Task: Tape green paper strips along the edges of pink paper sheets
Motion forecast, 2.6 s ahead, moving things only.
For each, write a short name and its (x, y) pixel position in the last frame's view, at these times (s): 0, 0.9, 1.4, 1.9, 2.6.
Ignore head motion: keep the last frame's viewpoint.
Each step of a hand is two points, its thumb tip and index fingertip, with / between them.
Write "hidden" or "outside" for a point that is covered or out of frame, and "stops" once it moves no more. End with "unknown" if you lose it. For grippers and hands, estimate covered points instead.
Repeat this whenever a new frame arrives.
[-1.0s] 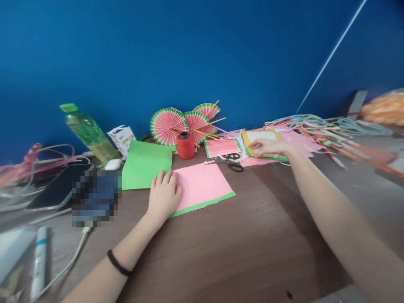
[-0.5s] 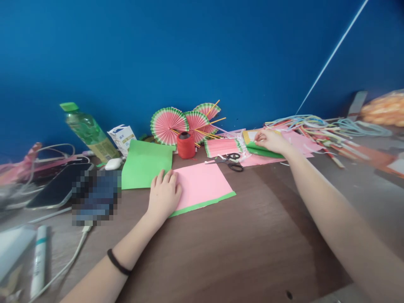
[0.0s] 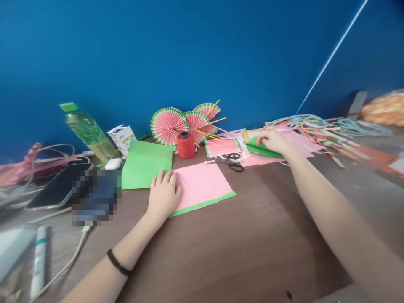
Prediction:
stack of green paper sheets: (261, 147) (257, 139) (259, 140) (258, 141) (266, 136)
right hand: (263, 142)/(256, 144) (260, 139)/(256, 137) (258, 135)/(257, 139) (260, 135)/(258, 140) (261, 135)/(265, 130)

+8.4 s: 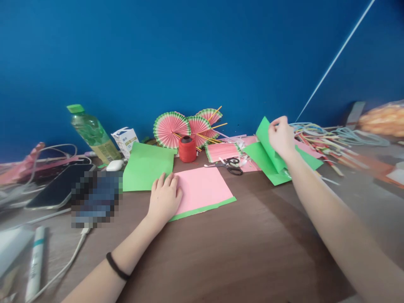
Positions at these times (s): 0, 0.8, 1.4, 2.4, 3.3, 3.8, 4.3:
green paper in clear plastic sleeve: (268, 153) (263, 165) (262, 164) (250, 161) stops
purple straw: hidden hidden hidden (231, 139) (232, 138) (233, 128) (235, 124)
right hand: (273, 127)/(271, 123) (245, 153)/(248, 157) (248, 158)/(250, 152) (235, 141)/(233, 132) (238, 127)/(237, 128) (231, 129)/(231, 129) (236, 121)/(235, 123)

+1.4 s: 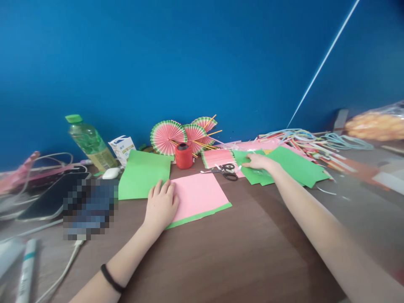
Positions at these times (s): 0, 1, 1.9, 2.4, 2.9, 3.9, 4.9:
green paper in clear plastic sleeve: (256, 170) (244, 167) stops
black-handled scissors: (224, 171) (224, 171) (224, 171) (224, 171) (224, 171) (224, 171) (234, 154)
pleated pink paper with green edging: (218, 157) (218, 157) (218, 157) (218, 157) (218, 157) (218, 157) (227, 139)
purple straw: hidden (226, 145) (228, 145) (228, 135) (230, 131) hidden hidden
right hand: (243, 164)/(245, 158) (231, 148)/(229, 139) (233, 134)/(232, 135) (227, 136)/(226, 136) (230, 129)/(230, 130) (237, 151)/(236, 138) (244, 146)/(238, 141)

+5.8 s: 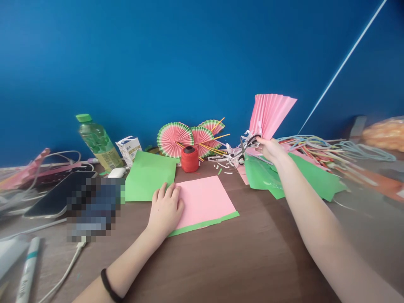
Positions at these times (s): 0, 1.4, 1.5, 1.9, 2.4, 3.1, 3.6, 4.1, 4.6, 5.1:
green paper in clear plastic sleeve: (263, 174) (263, 174) (263, 174) (257, 178) (270, 177) (265, 170) (259, 175) (255, 173) (250, 170) (257, 170)
black-handled scissors: (246, 145) (268, 170) (268, 170) (268, 170) (268, 170) (268, 170) (268, 170) (247, 163) (234, 158) (234, 157)
pleated pink paper with green edging: (270, 116) (247, 152) stops
right hand: (253, 139)/(255, 136) (254, 158)/(253, 146) (254, 158)/(253, 146) (241, 174)/(235, 158) (251, 165)/(246, 163) (252, 154)/(250, 157) (244, 159)/(245, 161) unknown

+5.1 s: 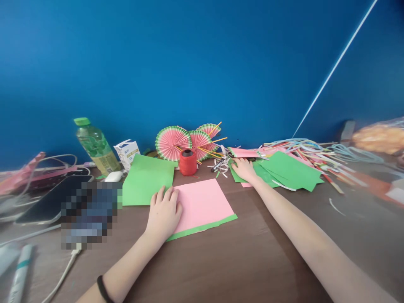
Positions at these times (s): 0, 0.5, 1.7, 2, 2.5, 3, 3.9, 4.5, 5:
green paper sheet with a cut edge: (148, 179) (148, 179) (148, 179) (148, 179) (148, 184) (148, 183) (148, 184) (147, 184) (154, 167)
black-handled scissors: (231, 161) (231, 162) (231, 162) (231, 161) (228, 156) (218, 167) (225, 159) (242, 147) (253, 147)
left hand: (176, 202)/(177, 191) (176, 202)/(178, 192) (176, 202)/(177, 191) (177, 202)/(177, 191) (177, 202)/(173, 191) (163, 198)/(163, 185) (162, 195)/(156, 182) (159, 194)/(155, 180) (148, 176)/(147, 176)
right hand: (233, 163)/(232, 159) (233, 164)/(232, 160) (233, 164)/(232, 159) (233, 164)/(232, 160) (235, 161)/(233, 159) (219, 172)/(217, 167) (231, 168)/(227, 157) (240, 150)/(245, 143) (249, 147)/(249, 143)

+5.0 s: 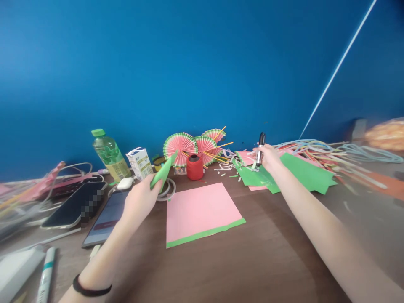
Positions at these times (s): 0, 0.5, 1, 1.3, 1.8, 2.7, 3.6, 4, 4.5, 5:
green paper sheet with a cut edge: (164, 172) (125, 150) (132, 140) (170, 176) (164, 184) (166, 184) (166, 185) (167, 185) (165, 185) (164, 187)
black-handled scissors: (260, 150) (244, 168) (244, 169) (243, 168) (239, 167) stops
left hand: (159, 181)/(158, 181) (118, 160)/(118, 158) (134, 162)/(126, 143) (171, 190)/(169, 176) (166, 188)/(158, 179) (159, 188)/(150, 179) (169, 191)/(161, 178) (162, 193)/(152, 185) (173, 196)/(169, 184) (189, 213)/(192, 202)
right hand: (256, 150)/(256, 145) (244, 169)/(240, 165) (242, 167)/(240, 165) (242, 165)/(239, 165) (243, 165)/(240, 167) (241, 168)/(238, 167) (241, 167)/(239, 166) (241, 167)/(239, 165) (241, 168)/(239, 166) (236, 168)/(233, 167)

